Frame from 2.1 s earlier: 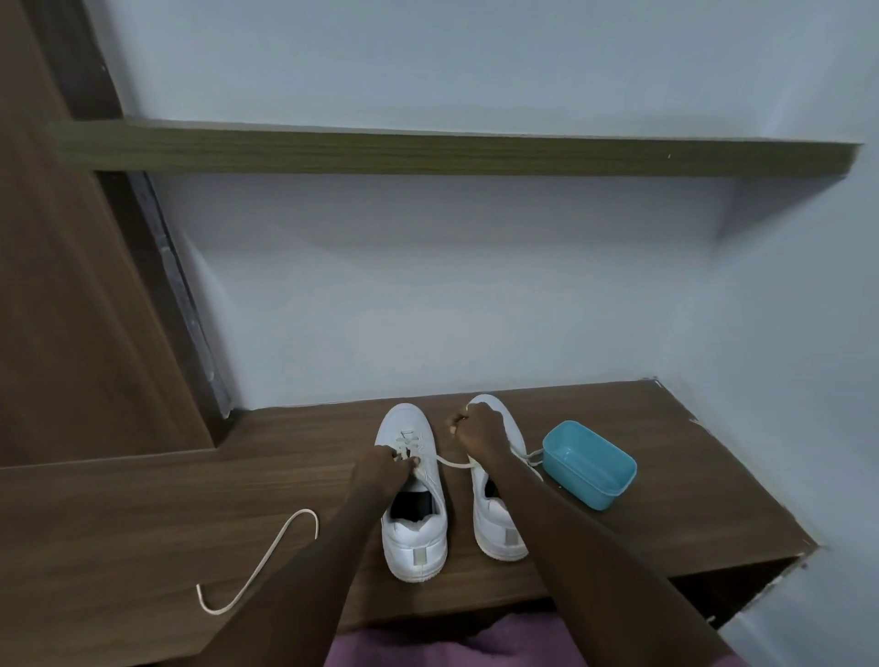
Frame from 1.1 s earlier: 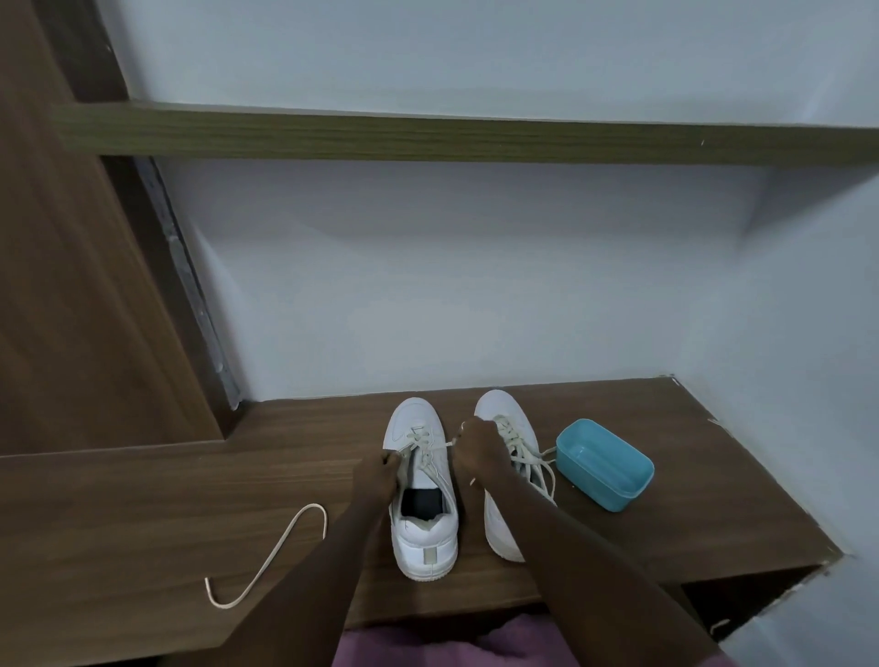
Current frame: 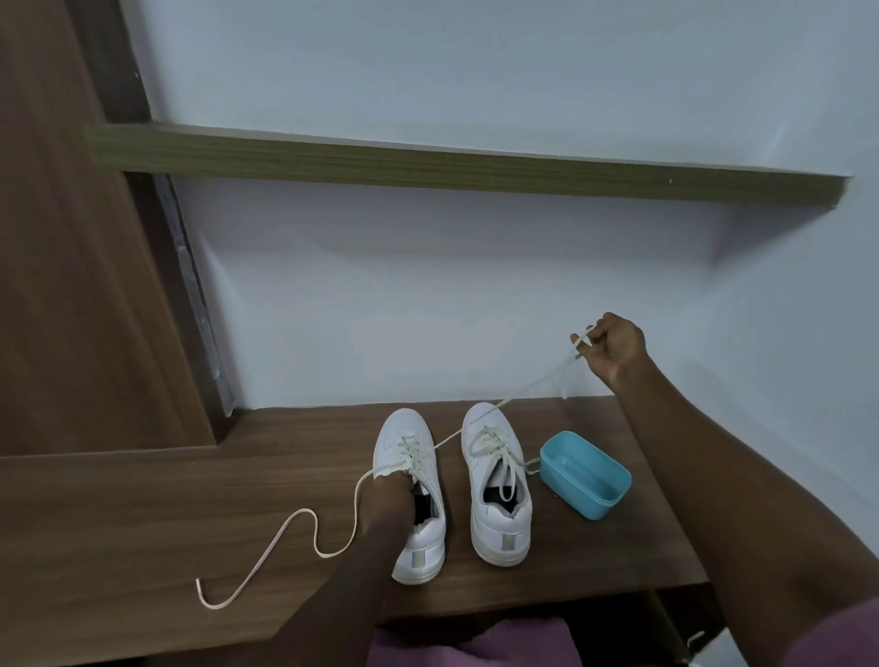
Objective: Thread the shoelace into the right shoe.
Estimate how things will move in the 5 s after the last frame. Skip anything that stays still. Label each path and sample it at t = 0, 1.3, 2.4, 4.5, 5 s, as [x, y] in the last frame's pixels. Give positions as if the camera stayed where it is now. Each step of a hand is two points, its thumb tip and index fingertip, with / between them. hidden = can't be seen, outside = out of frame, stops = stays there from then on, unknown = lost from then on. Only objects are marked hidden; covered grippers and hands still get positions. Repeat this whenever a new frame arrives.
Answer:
cream shoelace: [429, 448] [427, 448] [393, 464] [373, 468] [398, 457]
left hand: [415, 488]/[416, 489] [390, 466]/[390, 469] [388, 472]/[393, 474] [298, 465]/[297, 476] [371, 468]/[378, 470]
right hand: [590, 337]/[595, 323] [432, 426]/[426, 427] [404, 446]/[398, 451] [428, 486]/[440, 487] [442, 486]/[435, 483]

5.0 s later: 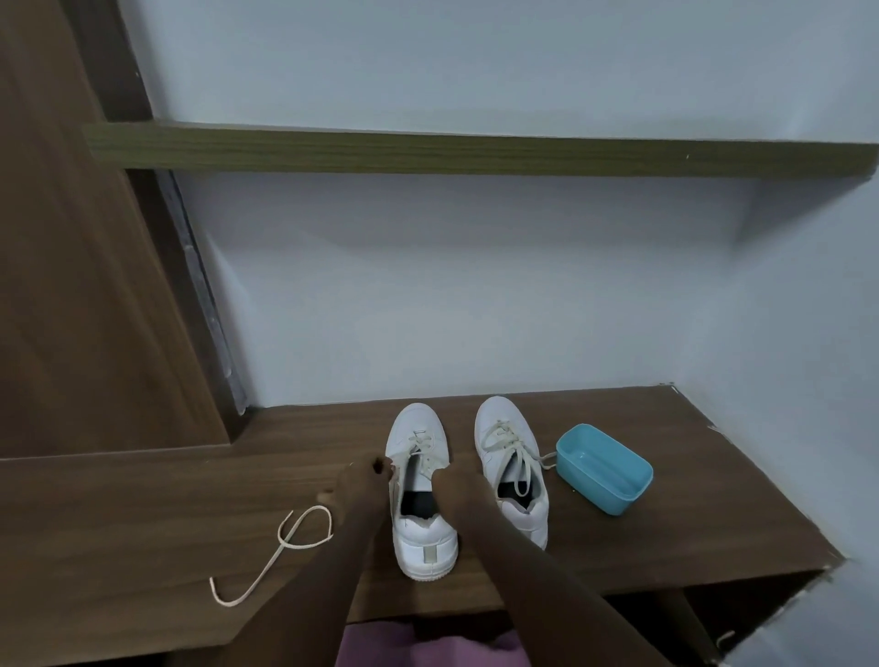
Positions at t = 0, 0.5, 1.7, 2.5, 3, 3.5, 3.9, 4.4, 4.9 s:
cream shoelace: [409, 452] [372, 471] [395, 458] [395, 446] [394, 441] [370, 423] [370, 403] [366, 435] [347, 433]
left hand: [382, 463]/[389, 466] [270, 511]/[265, 534] [382, 467]/[387, 469] [399, 465]/[405, 451] [393, 440]/[399, 447] [339, 389]/[338, 393] [353, 370]/[353, 376] [327, 342]/[326, 347] [279, 275]/[284, 267]
right hand: [455, 481]/[448, 479] [455, 481]/[450, 479] [452, 475]/[445, 471] [431, 429]/[420, 437] [416, 435]/[410, 441] [396, 440]/[398, 439] [382, 413]/[375, 418] [401, 467]/[396, 473] [398, 484]/[399, 467]

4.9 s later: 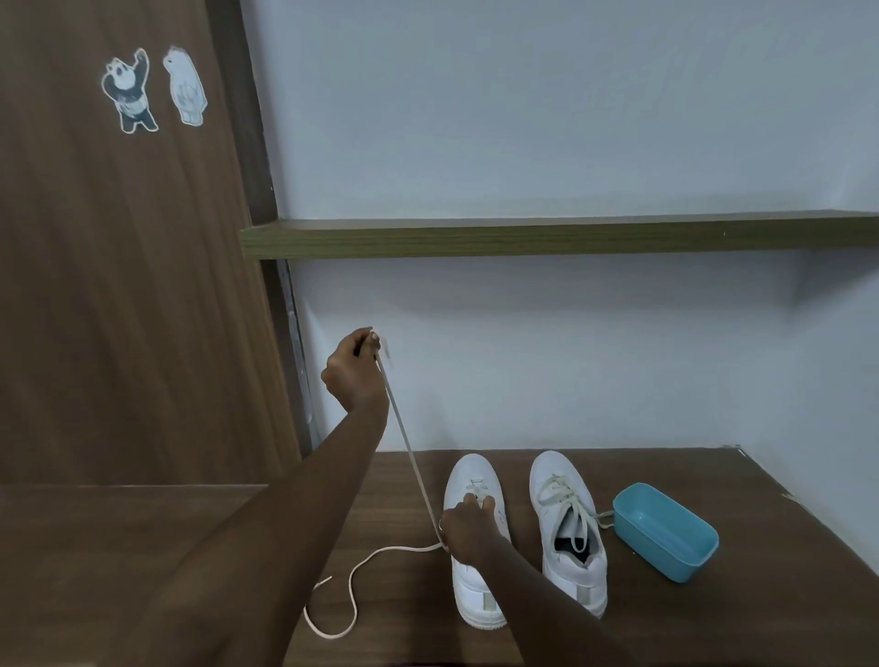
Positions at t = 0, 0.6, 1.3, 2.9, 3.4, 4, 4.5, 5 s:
cream shoelace: [418, 474] [424, 520] [462, 505] [483, 494] [497, 494] [511, 497] [501, 504] [492, 506]
left hand: [368, 338]/[372, 332] [397, 344]/[402, 334] [457, 484]/[470, 486] [483, 500]/[484, 512] [478, 500]/[485, 502] [478, 542]/[481, 534] [465, 572]/[476, 547] [472, 568]/[480, 547]
right hand: [458, 529]/[458, 514] [449, 482]/[438, 482] [484, 509]/[486, 510] [501, 500]/[501, 514] unknown

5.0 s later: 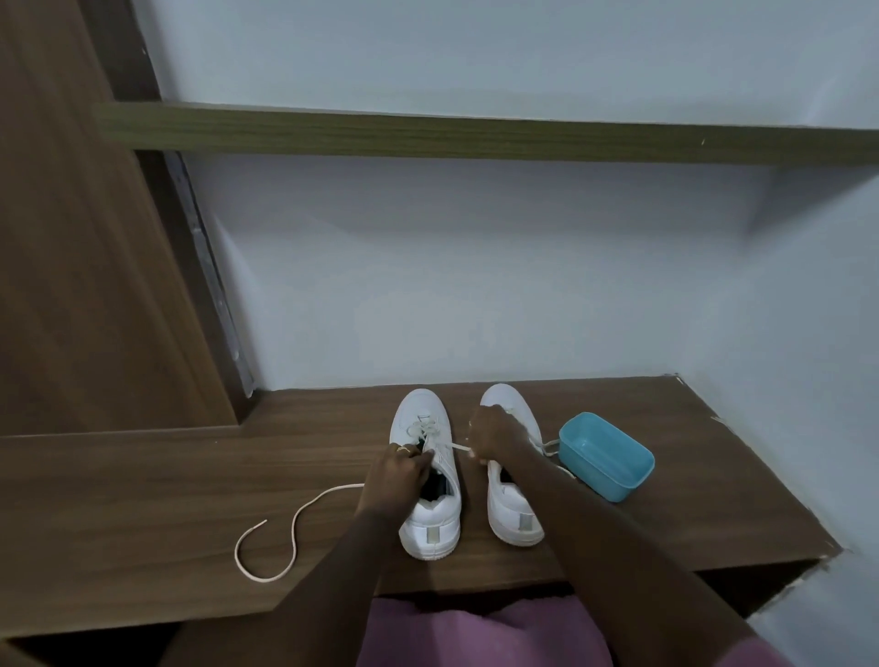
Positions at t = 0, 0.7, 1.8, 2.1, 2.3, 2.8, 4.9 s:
cream shoelace: [439, 443] [430, 439] [421, 428] [420, 430] [431, 433] [429, 433] [386, 451]
left hand: [418, 504]/[426, 483] [401, 446]/[404, 452] [370, 429]/[376, 429] [381, 433]/[383, 428] [413, 428]/[407, 440] [404, 438]/[409, 460] [278, 462]/[275, 472]
right hand: [478, 448]/[480, 452] [470, 423]/[474, 423] [452, 433]/[455, 431] [441, 432]/[453, 436] [468, 410]/[472, 415] [462, 372]/[450, 371] [460, 433]/[450, 436]

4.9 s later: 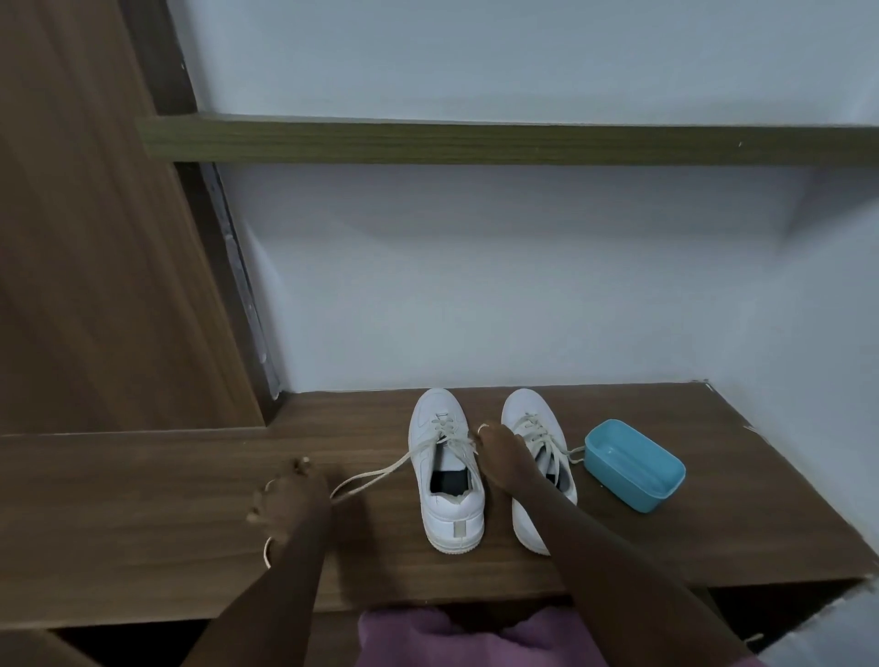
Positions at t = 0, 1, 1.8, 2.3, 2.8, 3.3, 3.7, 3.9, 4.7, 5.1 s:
cream shoelace: [409, 455] [398, 466] [431, 442] [408, 439] [393, 404] [382, 388] [419, 400] [434, 391] [407, 366] [399, 385]
left hand: [303, 465]/[301, 474] [362, 488]/[353, 505] [424, 450]/[420, 461] [391, 432]/[394, 433] [384, 417]/[377, 387] [370, 398]/[386, 384] [406, 373]/[417, 367] [419, 375]/[425, 369] [361, 399]/[369, 408] [335, 431]/[338, 433]
right hand: [484, 439]/[474, 442] [448, 459]/[467, 458] [442, 464]/[470, 454] [447, 464]/[472, 457] [420, 426]/[421, 419] [401, 403]/[390, 407] [398, 344]/[394, 348] [419, 332]/[417, 338] [472, 308]/[461, 301] [500, 307]/[500, 303]

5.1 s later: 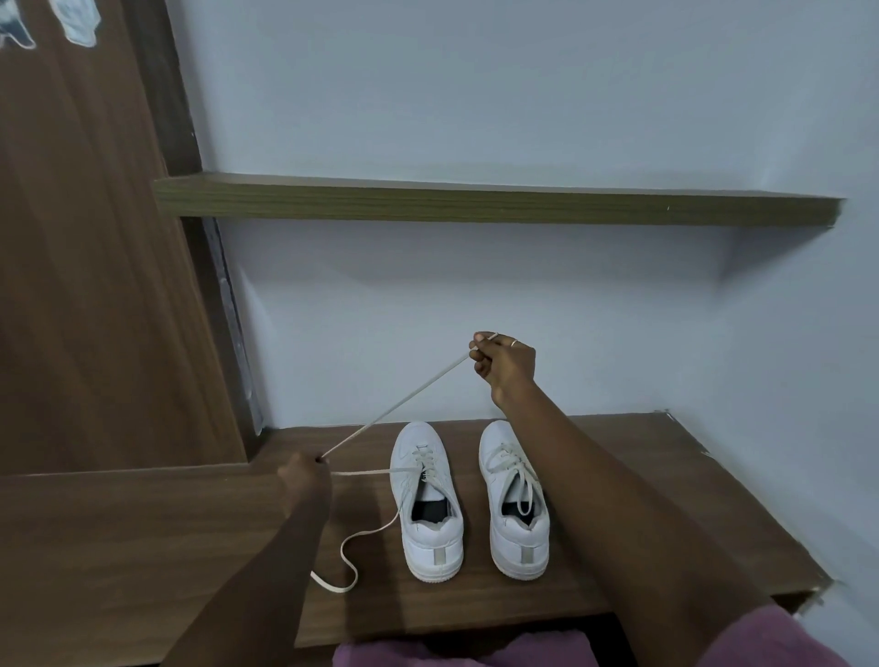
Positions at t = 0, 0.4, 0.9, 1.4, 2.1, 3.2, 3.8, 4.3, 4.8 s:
cream shoelace: [382, 417] [428, 446] [417, 457] [422, 460] [437, 469] [450, 463] [466, 468] [433, 464] [457, 466]
left hand: [319, 463]/[323, 465] [374, 432]/[380, 405] [411, 421]/[415, 423] [412, 459]/[415, 472] [431, 468]/[430, 486] [417, 481]/[414, 471] [417, 451]/[420, 448] [417, 461]/[409, 450] [424, 473]/[410, 482]
right hand: [474, 344]/[474, 340] [444, 373]/[435, 373] [424, 423]/[427, 411] [446, 475]/[449, 477] [448, 480]/[443, 470] [545, 411]/[552, 404] [596, 412]/[596, 411] [457, 460]/[456, 461] [530, 447]/[532, 453]

